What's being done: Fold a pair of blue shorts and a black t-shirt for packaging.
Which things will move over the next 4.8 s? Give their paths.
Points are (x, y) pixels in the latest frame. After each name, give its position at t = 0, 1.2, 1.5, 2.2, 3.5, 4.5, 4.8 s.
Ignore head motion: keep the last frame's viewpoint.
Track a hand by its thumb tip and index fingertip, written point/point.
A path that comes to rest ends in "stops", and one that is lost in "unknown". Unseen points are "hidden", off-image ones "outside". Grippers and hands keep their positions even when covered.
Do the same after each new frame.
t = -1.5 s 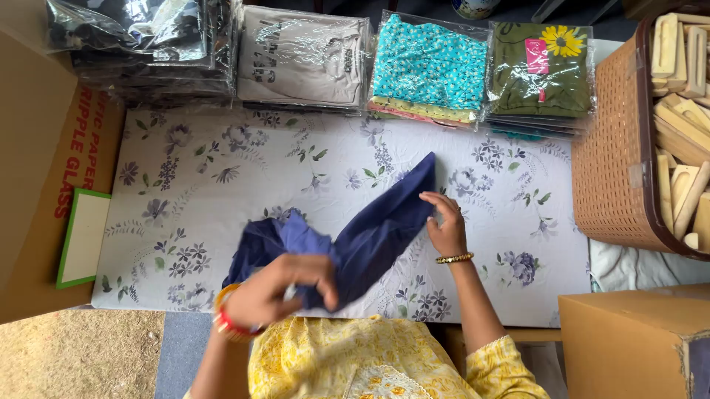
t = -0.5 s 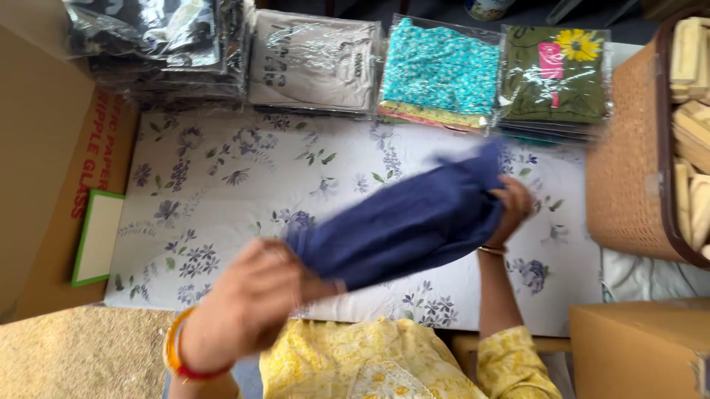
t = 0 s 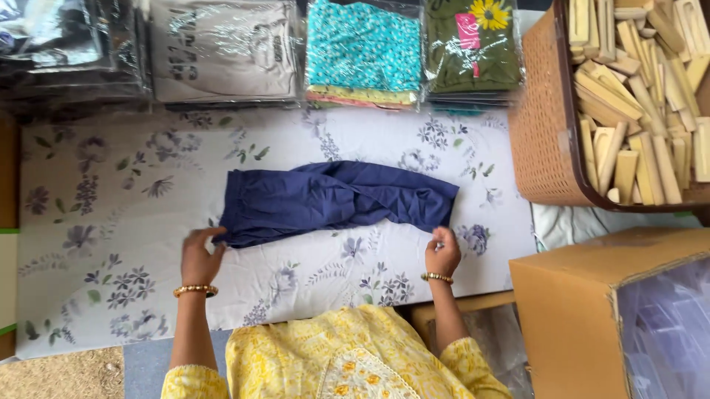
navy blue cargo shorts: (338, 202) (331, 211) (337, 209) (328, 209) (322, 212) stops
left hand: (224, 244)/(220, 228) (226, 227)/(218, 225) (208, 224)/(206, 223) (222, 225)/(203, 221) (219, 254)/(211, 236) (302, 219)/(294, 192) (259, 212)/(242, 188)
right hand: (434, 240)/(435, 227) (440, 223)/(438, 211) (476, 187)/(478, 187) (436, 217)/(451, 215) (433, 208)/(443, 198) (326, 216)/(325, 193) (391, 191)/(402, 168)

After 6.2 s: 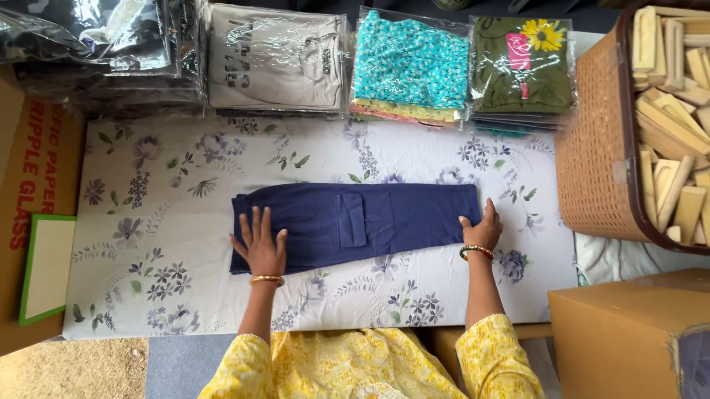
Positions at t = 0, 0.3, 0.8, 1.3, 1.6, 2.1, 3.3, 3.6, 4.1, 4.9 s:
navy blue cargo shorts: (355, 223) (351, 224) (327, 231) (323, 228) (323, 228) (323, 228) (323, 229) (319, 232) (322, 228) (290, 236)
left hand: (289, 231)/(270, 209) (347, 226)/(356, 220) (372, 238)/(366, 202) (357, 240)/(355, 205) (360, 232)/(362, 206) (366, 240)/(365, 212) (365, 237)/(359, 218) (352, 240)/(355, 213) (347, 250)/(350, 220) (262, 242)/(249, 222)
right hand: (459, 217)/(484, 198) (446, 219)/(457, 211) (387, 247)/(392, 231) (367, 249)/(376, 219) (367, 228)/(367, 204) (371, 218)/(382, 190) (386, 240)/(395, 218) (379, 242)/(393, 215) (389, 235)/(408, 213) (303, 254)/(305, 229)

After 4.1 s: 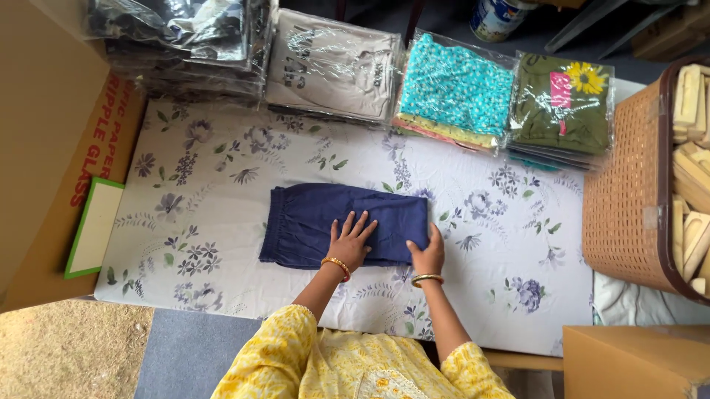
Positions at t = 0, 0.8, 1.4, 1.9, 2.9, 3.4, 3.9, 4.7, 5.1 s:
navy blue cargo shorts: (346, 226) (317, 227) (326, 229) (370, 216) stops
left hand: (368, 249)/(375, 221) (289, 229)/(280, 209) (310, 211)/(308, 192) (340, 230)/(341, 205) (362, 217)/(367, 197) (369, 222)/(375, 199) (361, 224)/(367, 205) (366, 215)/(368, 192) (339, 227)/(335, 204)
right hand: (409, 242)/(430, 224) (329, 244)/(335, 220) (347, 246)/(365, 229) (400, 214)/(404, 201) (389, 228)/(402, 208) (380, 234)/(380, 220) (363, 213)/(374, 193) (365, 225)/(378, 201) (379, 252)/(388, 229)

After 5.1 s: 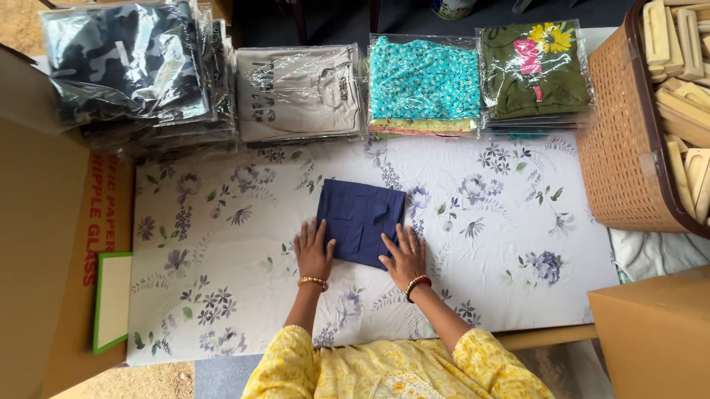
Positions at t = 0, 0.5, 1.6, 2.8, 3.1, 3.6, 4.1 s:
navy blue cargo shorts: (358, 223) (367, 223) (370, 224) (370, 224) (370, 224) (379, 231) (388, 228)
plain clear plastic bag: hidden hidden hidden (378, 234) (347, 231) (326, 243) (278, 245)
left hand: (335, 241)/(326, 220) (346, 246)/(332, 236) (332, 260)/(333, 254) (360, 242)/(356, 230) (317, 246)/(296, 230) (332, 268)/(317, 238) (303, 278)/(285, 249)
right hand: (380, 257)/(384, 232) (400, 241)/(412, 217) (498, 359)/(496, 372) (427, 242)/(427, 226) (421, 244)/(432, 225) (418, 246)/(421, 235) (574, 367)/(584, 363)

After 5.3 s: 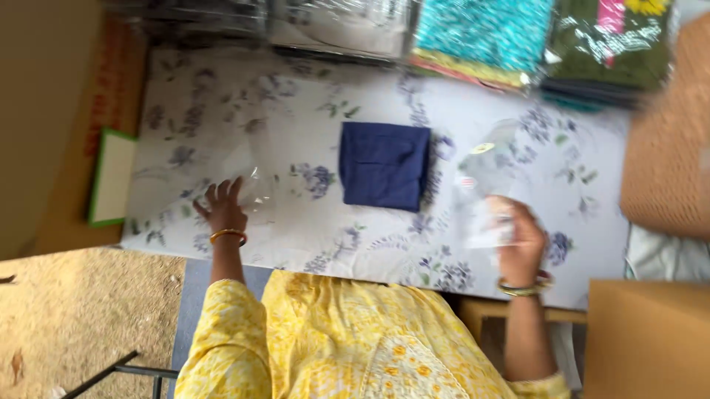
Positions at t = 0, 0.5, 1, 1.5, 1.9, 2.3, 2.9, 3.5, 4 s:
navy blue cargo shorts: (384, 165) (384, 165) (384, 165) (384, 165) (384, 165) (384, 165) (379, 154) (460, 159) (381, 162)
plain clear plastic bag: (227, 177) (217, 179) (432, 234) (471, 263) (510, 365) hidden hidden hidden hidden
clear plastic bag with round white stickers: (488, 186) (362, 172) (359, 172) (359, 172) (349, 177) (364, 179) (319, 183) (382, 152) (378, 148)
left hand: (239, 212)/(238, 180) (234, 198)/(231, 189) (408, 236)/(420, 229) (419, 234)/(438, 231) (372, 194)/(376, 179) (379, 206)/(387, 178) (345, 217)/(334, 170) (409, 195)/(417, 170) (368, 180)/(366, 180)
right hand: (491, 222)/(491, 203) (401, 198)/(385, 187) (459, 220)/(466, 184) (498, 290)/(512, 268) (497, 361)/(502, 364) (530, 293)/(531, 292) (391, 177)/(408, 166) (491, 186)/(499, 155) (423, 173)/(436, 161)

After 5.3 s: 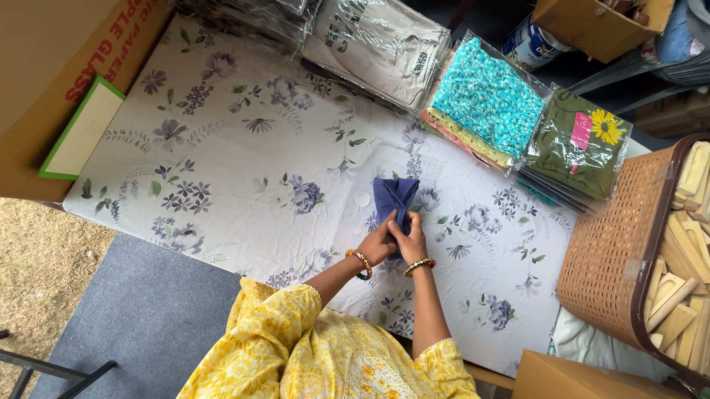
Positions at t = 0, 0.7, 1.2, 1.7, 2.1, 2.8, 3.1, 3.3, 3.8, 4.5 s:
navy blue cargo shorts: (395, 205) (466, 237) (434, 239) (428, 237) (395, 236) (382, 241) (390, 231) (386, 238) (399, 237) (394, 217)
clear plastic bag with round white stickers: (383, 199) (364, 195) (349, 173) (357, 160) (363, 157) (353, 152) (328, 154) (366, 161) (348, 155) (388, 171)
left hand: (392, 244)/(393, 209) (339, 178)/(354, 164) (358, 206)/(366, 201) (370, 226)/(370, 211) (373, 206)/(371, 207) (373, 201)/(380, 197) (364, 209)/(377, 199) (368, 220)/(389, 206) (368, 225)/(394, 203) (392, 259)/(425, 249)
right hand: (393, 220)/(404, 213) (460, 250)/(475, 238) (435, 253)/(449, 238) (430, 252)/(443, 238) (408, 255)/(415, 241) (398, 261)/(395, 241) (398, 252)/(396, 232) (394, 251)/(387, 233) (401, 246)/(402, 227) (391, 238)/(402, 219)

